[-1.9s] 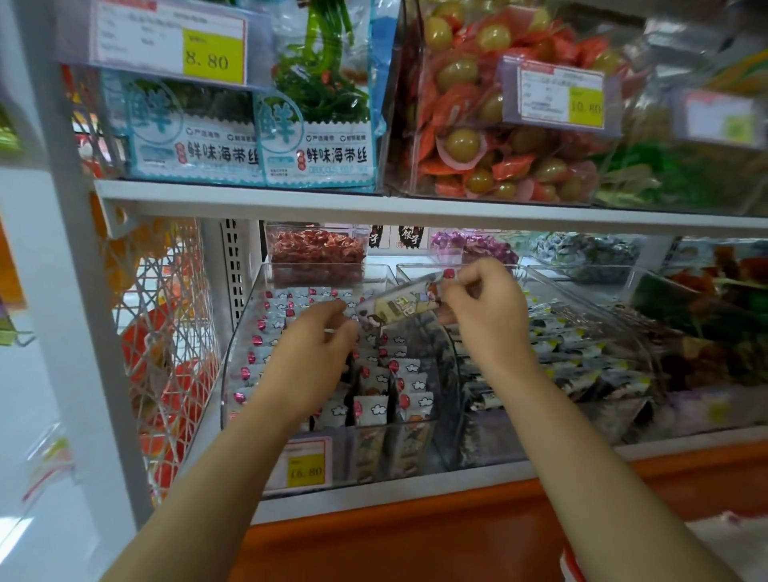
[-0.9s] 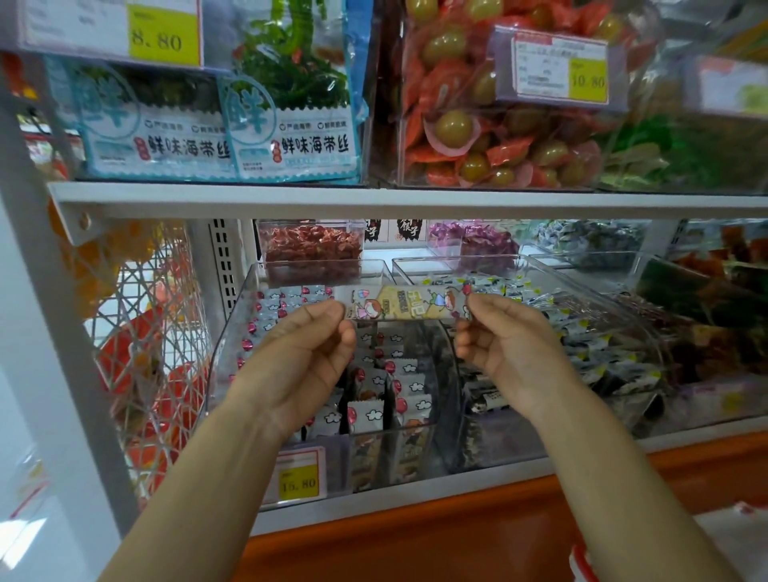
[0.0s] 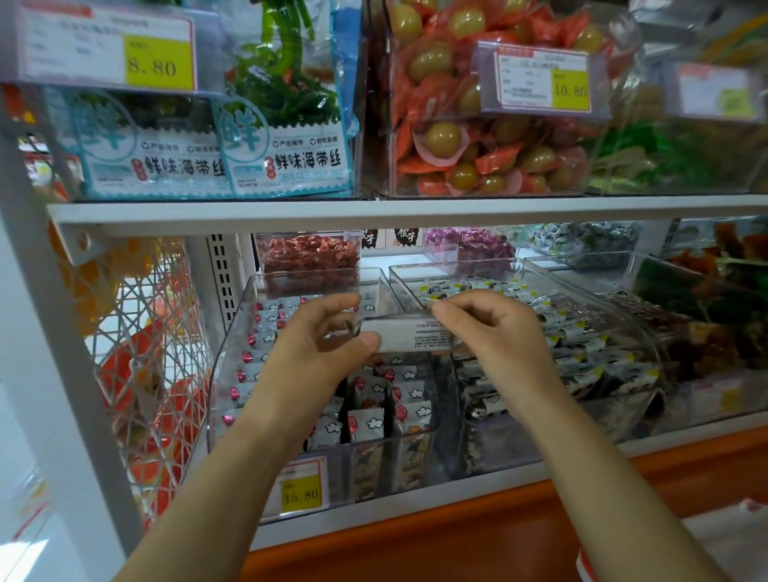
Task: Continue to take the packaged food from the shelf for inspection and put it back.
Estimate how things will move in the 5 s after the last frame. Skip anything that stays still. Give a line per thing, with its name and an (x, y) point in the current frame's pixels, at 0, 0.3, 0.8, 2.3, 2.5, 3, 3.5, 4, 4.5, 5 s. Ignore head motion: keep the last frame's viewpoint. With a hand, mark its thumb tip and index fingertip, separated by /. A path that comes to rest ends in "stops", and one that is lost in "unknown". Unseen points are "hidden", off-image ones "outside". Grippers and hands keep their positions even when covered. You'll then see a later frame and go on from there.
small cartoon-printed snack packet: (404, 334) (411, 347) (396, 356) (379, 303) (372, 316) hidden hidden hidden hidden hidden
small cartoon-printed snack packet: hidden hidden hidden hidden hidden hidden hidden (378, 297) (390, 324) (388, 315)
left hand: (374, 336)/(365, 295) (385, 339)/(382, 332) (359, 328)/(369, 347) (381, 356)/(373, 338) (360, 362)/(358, 337) (358, 357)/(362, 336) (363, 356)/(366, 333) (332, 331)/(344, 303) (329, 324)/(344, 332) (329, 319)/(338, 338)
right hand: (432, 305)/(426, 314) (431, 306)/(427, 327) (420, 316)/(415, 331) (380, 295)/(386, 279) (365, 325)/(370, 297) (382, 305)/(374, 312) (375, 302)/(366, 304) (410, 267)/(410, 271) (438, 305)/(437, 310) (440, 297)/(430, 303)

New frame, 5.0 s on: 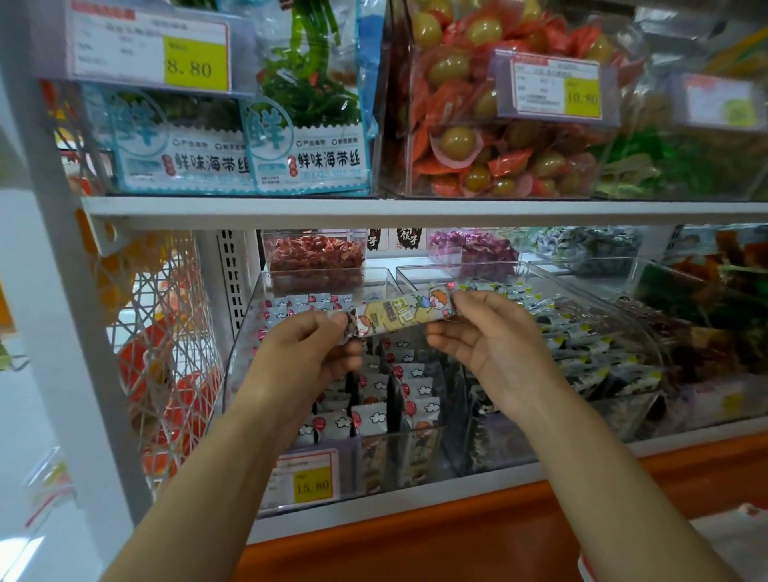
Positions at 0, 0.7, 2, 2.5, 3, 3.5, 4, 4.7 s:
small cartoon-printed snack packet: (400, 312) (401, 317) (402, 350) (409, 342) (419, 338) (391, 308) (457, 283) (377, 317)
left hand: (342, 315)/(351, 333) (351, 306)/(351, 328) (372, 328)/(370, 356) (384, 335)/(387, 308) (384, 323)/(392, 300) (347, 293)/(367, 315) (350, 298)/(356, 290) (382, 350)/(372, 327)
right hand: (450, 295)/(441, 301) (447, 320)/(449, 309) (425, 315)/(423, 323) (438, 318)/(433, 329) (449, 319)/(445, 328) (418, 313)/(412, 294) (473, 275)/(473, 276) (394, 306)/(374, 307)

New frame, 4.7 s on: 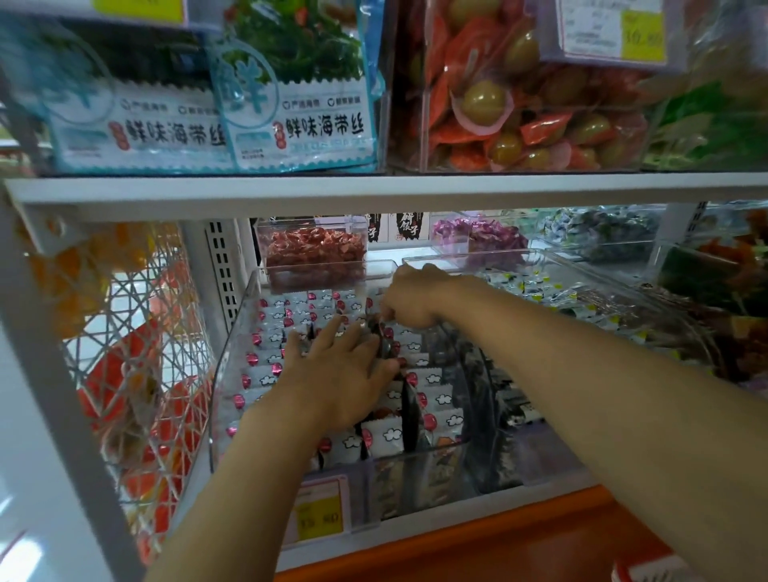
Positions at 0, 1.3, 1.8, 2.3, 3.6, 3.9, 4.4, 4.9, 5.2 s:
small cartoon-printed snack packet: hidden (411, 318) (407, 319) (426, 308) (432, 356) (420, 358) (438, 343) (415, 318) (477, 283)
left hand: (392, 354)/(379, 327) (350, 315)/(355, 301) (334, 309)/(338, 326) (357, 322)/(361, 311) (409, 339)/(390, 352) (385, 322)/(375, 357) (395, 325)/(402, 316) (378, 309)/(402, 318) (369, 305)/(365, 290)
right hand: (403, 302)/(380, 303) (467, 290)/(476, 303) (469, 326)/(462, 316) (488, 318)/(492, 302) (456, 317)/(458, 338) (451, 321)/(447, 334) (468, 309)/(463, 329) (439, 321)/(445, 267) (485, 275)/(495, 265)

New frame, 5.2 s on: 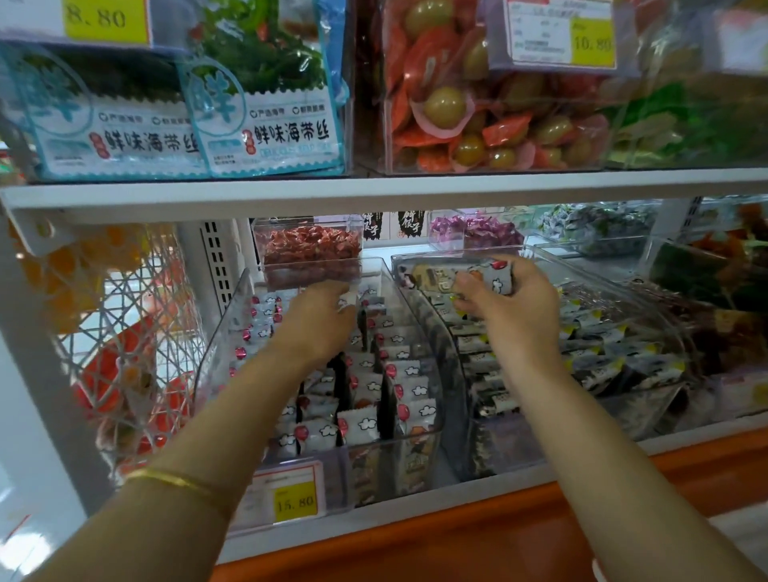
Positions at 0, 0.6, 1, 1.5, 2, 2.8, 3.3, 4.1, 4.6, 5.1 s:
small cartoon-printed snack packet: (454, 278) (432, 271) (372, 293) (363, 294) hidden hidden hidden hidden hidden hidden
small cartoon-printed snack packet: hidden hidden hidden hidden hidden (363, 333) (370, 326) (368, 314) (381, 321) (373, 334)
left hand: (352, 301)/(350, 286) (385, 308)/(378, 342) (377, 315)/(385, 329) (357, 328)/(359, 313) (355, 328)/(355, 315) (320, 335)/(323, 322) (301, 318)/(309, 339) (304, 336)/(309, 332) (323, 333)/(326, 322) (312, 337)/(328, 332)
right hand: (460, 271)/(472, 261) (439, 264)/(451, 268) (370, 293)/(369, 275) (366, 273)/(357, 275) (372, 272)/(376, 267) (413, 308)/(407, 309) (441, 294)/(428, 312) (436, 322)/(432, 299) (451, 317)/(435, 311) (427, 319)/(425, 327)

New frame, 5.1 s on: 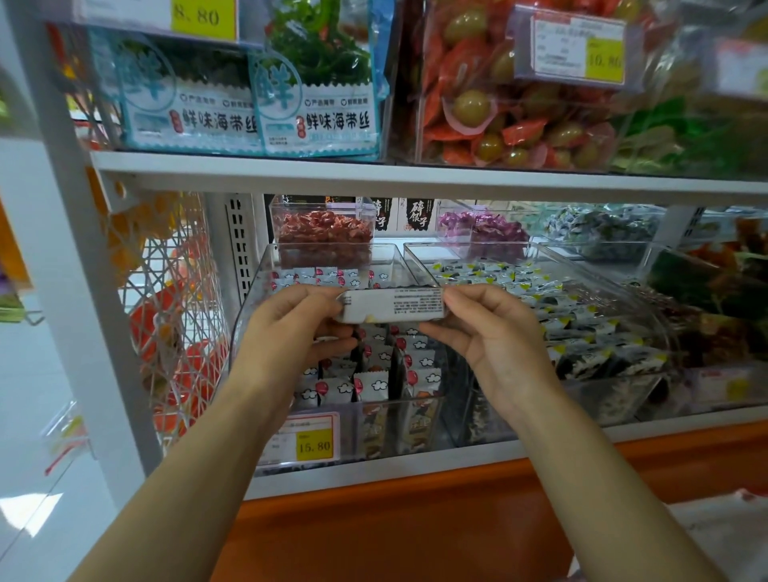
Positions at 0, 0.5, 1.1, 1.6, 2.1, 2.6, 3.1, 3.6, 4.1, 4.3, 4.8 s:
small cartoon-printed snack packet: (391, 305) (409, 302) (405, 308) (409, 320) (402, 327) (402, 306) (411, 302) (463, 263) (463, 272) (464, 273) (426, 247)
left hand: (337, 305)/(353, 301) (364, 311)/(367, 315) (351, 311)/(366, 320) (356, 314)/(374, 282) (365, 296)/(356, 321) (367, 310)/(368, 299) (356, 294)/(371, 299) (378, 274)/(370, 274) (388, 283)/(378, 294) stops
right hand: (439, 295)/(438, 302) (458, 289)/(454, 300) (458, 295)/(453, 300) (442, 294)/(436, 307) (431, 300)/(425, 313) (435, 301)/(433, 275) (429, 301)/(433, 273) (493, 253)/(495, 260) (485, 259)/(486, 262) (486, 263)/(488, 260) (432, 245)/(439, 230)

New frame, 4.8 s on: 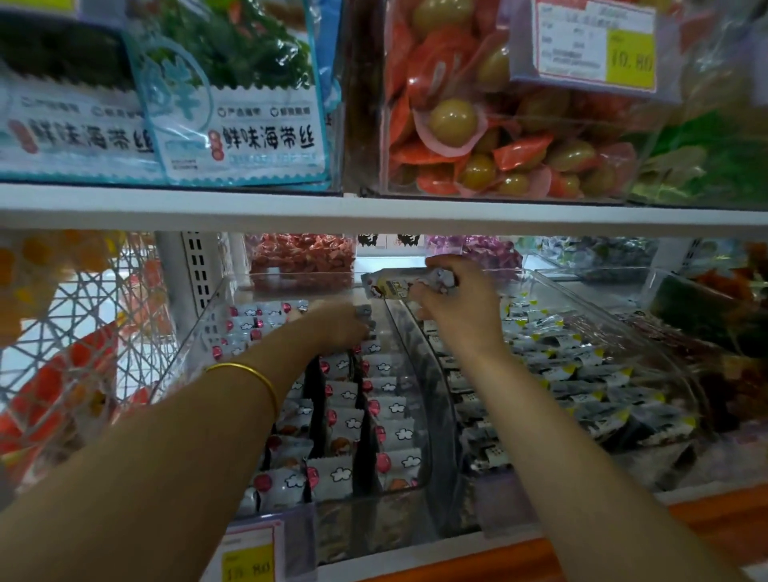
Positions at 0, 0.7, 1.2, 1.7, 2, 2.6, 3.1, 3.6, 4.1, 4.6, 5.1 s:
small cartoon-printed snack packet: (406, 283) (349, 303) (348, 313) hidden hidden hidden hidden hidden hidden hidden hidden
left hand: (365, 322)/(357, 335) (349, 331)/(340, 322) (347, 343)/(327, 355) (355, 398)/(357, 377) (341, 416)/(342, 375) (342, 414)/(346, 373) (333, 376)/(335, 347) (329, 373)/(321, 379) (334, 356)/(338, 373) (340, 387)/(330, 397) (357, 440)/(340, 451)
right hand: (413, 281)/(421, 262) (364, 288)/(356, 272) (370, 296)/(354, 291) (393, 337)/(372, 322) (356, 404)/(367, 366) (362, 408)/(367, 377) (372, 399)/(364, 375) (350, 400)/(350, 391) (338, 374)/(342, 374) (346, 380)/(346, 370) (384, 363)/(370, 356)

